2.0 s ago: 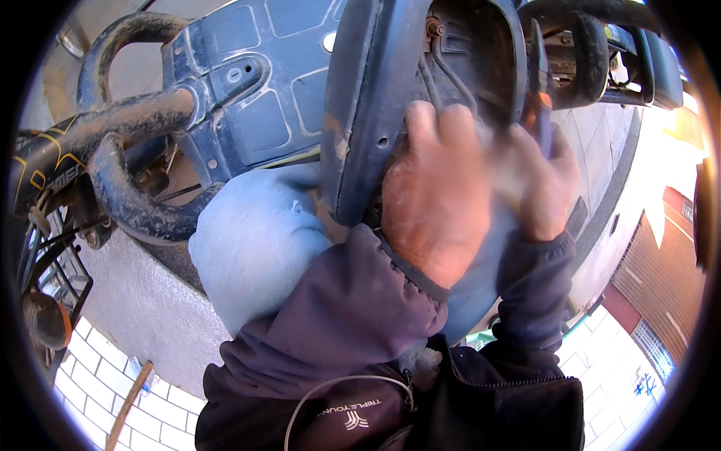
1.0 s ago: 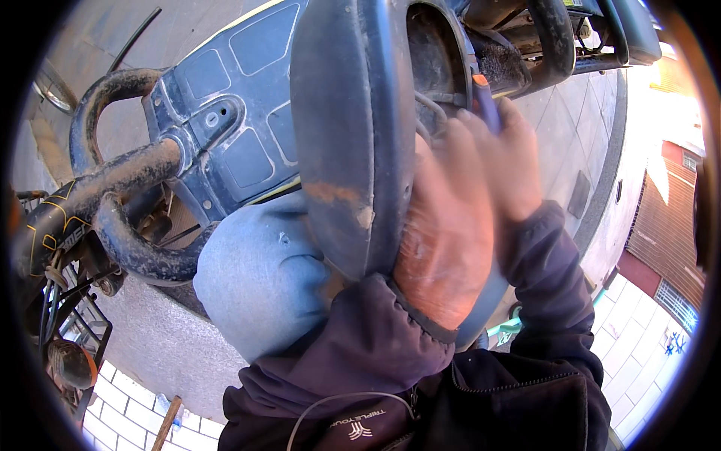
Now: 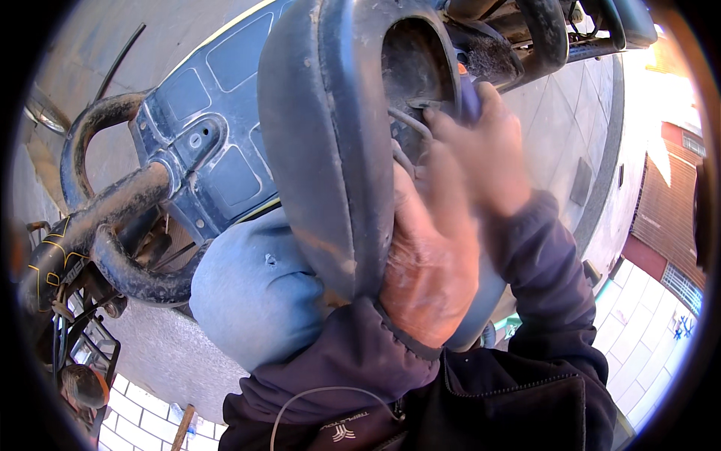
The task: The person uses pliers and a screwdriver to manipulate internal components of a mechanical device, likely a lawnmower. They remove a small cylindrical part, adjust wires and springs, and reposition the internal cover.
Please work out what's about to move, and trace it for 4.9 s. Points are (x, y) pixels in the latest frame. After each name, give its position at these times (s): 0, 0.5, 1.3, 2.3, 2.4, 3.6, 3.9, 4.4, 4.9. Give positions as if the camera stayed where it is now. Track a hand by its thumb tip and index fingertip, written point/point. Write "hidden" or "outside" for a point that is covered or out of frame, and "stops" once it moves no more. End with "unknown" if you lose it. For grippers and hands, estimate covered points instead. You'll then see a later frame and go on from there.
black bicycle saddle with springs: (355, 147) (357, 144) (343, 138) (341, 134) (342, 138) (352, 126) (350, 121) (339, 116) (342, 120)
purple and orange long-nose pliers: (463, 73) (458, 76) (441, 76) (468, 50) (476, 38) (493, 86) (491, 74) (431, 75) (425, 87)
left hand: (454, 223)/(433, 144) (458, 225)/(434, 144) (420, 182)/(381, 125) (408, 154)/(365, 118) (405, 153)/(362, 118) (372, 95)/(364, 108) (377, 96)/(370, 105) (374, 105)/(361, 111) (381, 106)/(361, 106)
right hand: (429, 113)/(465, 114) (417, 123)/(461, 108) (430, 100)/(451, 110) (472, 69)/(470, 95) (479, 55)/(471, 86) (502, 106)/(476, 120) (498, 106)/(483, 119) (460, 96)/(441, 135) (458, 97)/(438, 129)

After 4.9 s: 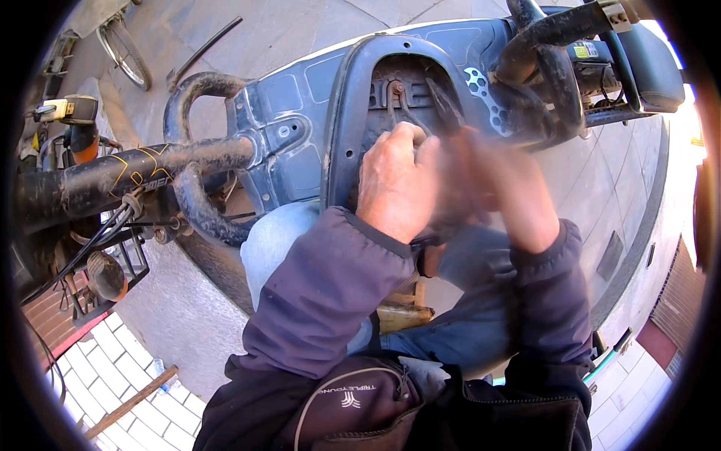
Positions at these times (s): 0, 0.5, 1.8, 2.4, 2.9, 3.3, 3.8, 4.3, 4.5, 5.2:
purple and orange long-nose pliers: (462, 131) (458, 127) (442, 106) (459, 110) (454, 113) (447, 119) (448, 123) (448, 128) (463, 114) (449, 116)
right hand: (483, 141)/(468, 165) (470, 140)/(470, 169) (452, 145)/(455, 107) (469, 145)/(471, 115) (463, 146)/(470, 117) (454, 159)/(466, 128) (457, 166)/(473, 149) (462, 178)/(461, 182) (470, 165)/(469, 174) (455, 154)/(460, 174)

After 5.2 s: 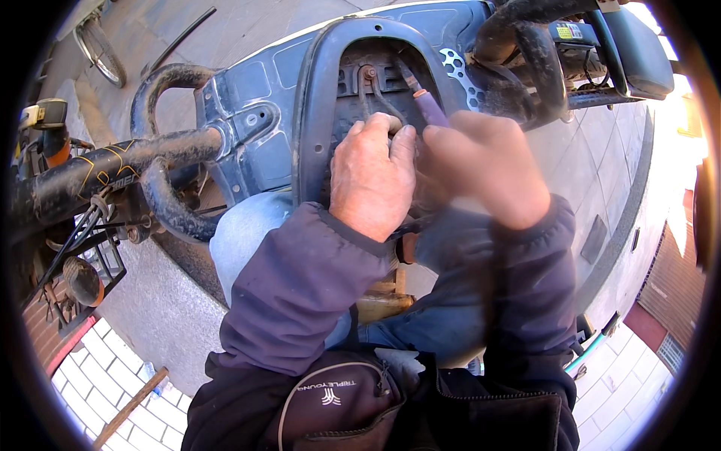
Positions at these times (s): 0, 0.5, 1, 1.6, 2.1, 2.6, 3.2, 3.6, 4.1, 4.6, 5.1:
purple and orange long-nose pliers: (421, 96) (449, 93) (539, 92) (581, 130) (571, 130) (523, 121) (533, 135) (530, 143) (523, 157) (517, 171) (509, 187)
left hand: (403, 129)/(394, 131) (407, 130)/(398, 130) (371, 87)/(386, 103) (395, 122)/(381, 114) (405, 141)/(371, 117) (397, 135)/(369, 113) (389, 121)/(361, 113) (388, 128)/(365, 123) (383, 133)/(364, 126) (392, 141)/(380, 135) (398, 148)/(376, 138)
right hand: (428, 135)/(434, 156) (485, 143)/(491, 171) (573, 185)/(537, 82) (631, 210)/(548, 79) (609, 183)/(548, 84) (535, 144)/(518, 107) (551, 187)/(544, 142) (552, 193)/(545, 147) (545, 198)/(540, 159) (546, 213)/(529, 167) (543, 237)/(520, 180)

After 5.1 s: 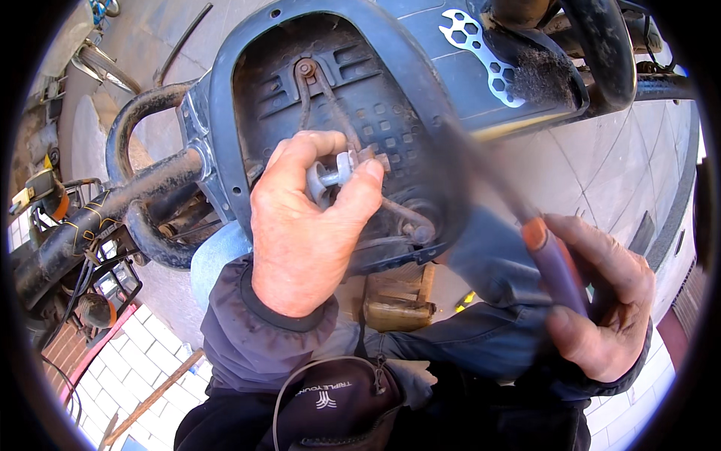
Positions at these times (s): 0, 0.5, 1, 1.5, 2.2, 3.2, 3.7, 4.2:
black bicycle saddle with springs: (336, 138) (336, 141) (347, 146) (354, 145) (359, 142) (358, 144) (374, 173) (376, 180)
purple and orange long-nose pliers: (535, 235) (537, 237) (550, 182) (578, 158) (472, 93) (476, 106) stops
left hand: (374, 171)/(349, 153) (381, 171)/(355, 153) (407, 162)/(371, 137) (389, 142)/(361, 124) (365, 137)/(351, 131) (360, 129)/(345, 127) (316, 94)/(338, 117) (285, 70)/(327, 79)
right hand: (561, 331)/(555, 221) (567, 317)/(557, 228) (598, 239)/(572, 194) (623, 266)/(603, 158) (483, 137)/(492, 93) (468, 194)/(471, 133) (493, 243)/(489, 189) (518, 225)/(496, 179)

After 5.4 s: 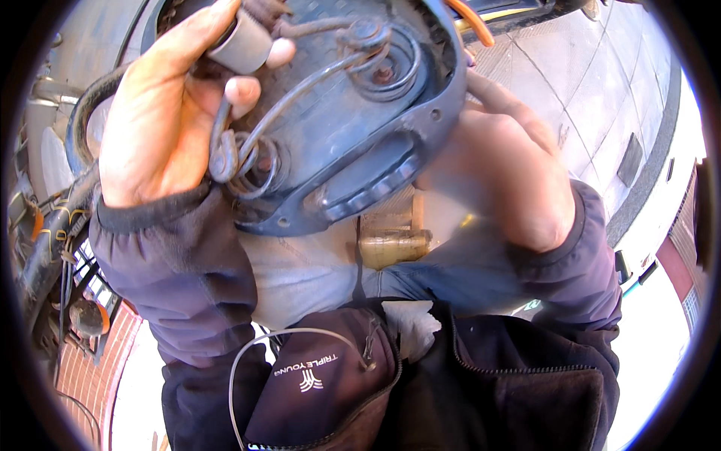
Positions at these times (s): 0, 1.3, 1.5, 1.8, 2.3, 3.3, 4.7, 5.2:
black bicycle saddle with springs: (310, 79) (284, 32) (186, 38) (148, 38) (253, 11) (240, 27) (312, 37) (310, 39)
yellow and black screwdriver: (466, 221) hidden hidden hidden hidden (452, 205) (613, 169) (620, 155)
left hand: (207, 9)/(248, 2) (172, 2)/outside (72, 83)/(103, 54) (49, 118)/(66, 84) outside (122, 22)/(158, 4) outside outside
right hand: (472, 115)/(449, 81) (519, 86)/(512, 86) (553, 74)/(540, 68) (479, 44)/(482, 29) (569, 105)/(554, 102) (448, 227)/(445, 228) (607, 235)/(625, 217) unknown

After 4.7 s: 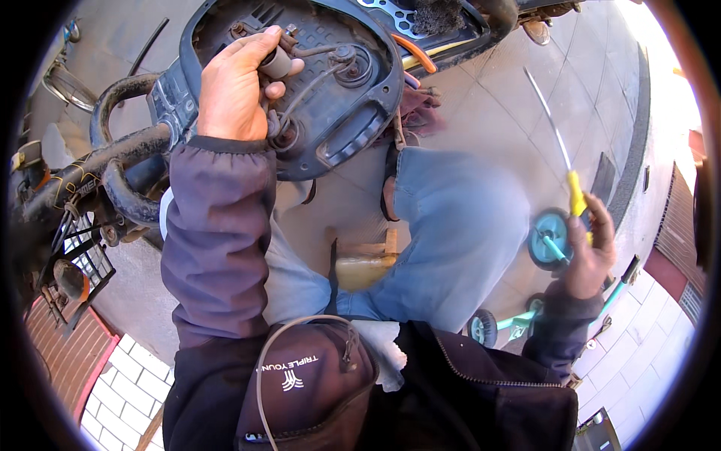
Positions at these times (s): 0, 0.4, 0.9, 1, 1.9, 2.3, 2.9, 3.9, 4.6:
yellow and black screwdriver: (570, 171) (548, 137) (529, 122) (518, 119) (452, 109) (489, 99) (472, 86) (456, 90) (418, 86)
left hand: (269, 30)/(282, 37) (276, 29)/(289, 36) (282, 30)/(292, 35) (283, 29)/(293, 35) (301, 25)/(300, 30) stops
right hand: (568, 221)/(582, 201) (618, 186)/(640, 147) (603, 169)/(623, 128) (591, 170)/(612, 125) (515, 151)/(538, 86) (520, 130)/(573, 88) (572, 79)/(590, 60) (541, 123)/(548, 73) (510, 185)/(492, 95)

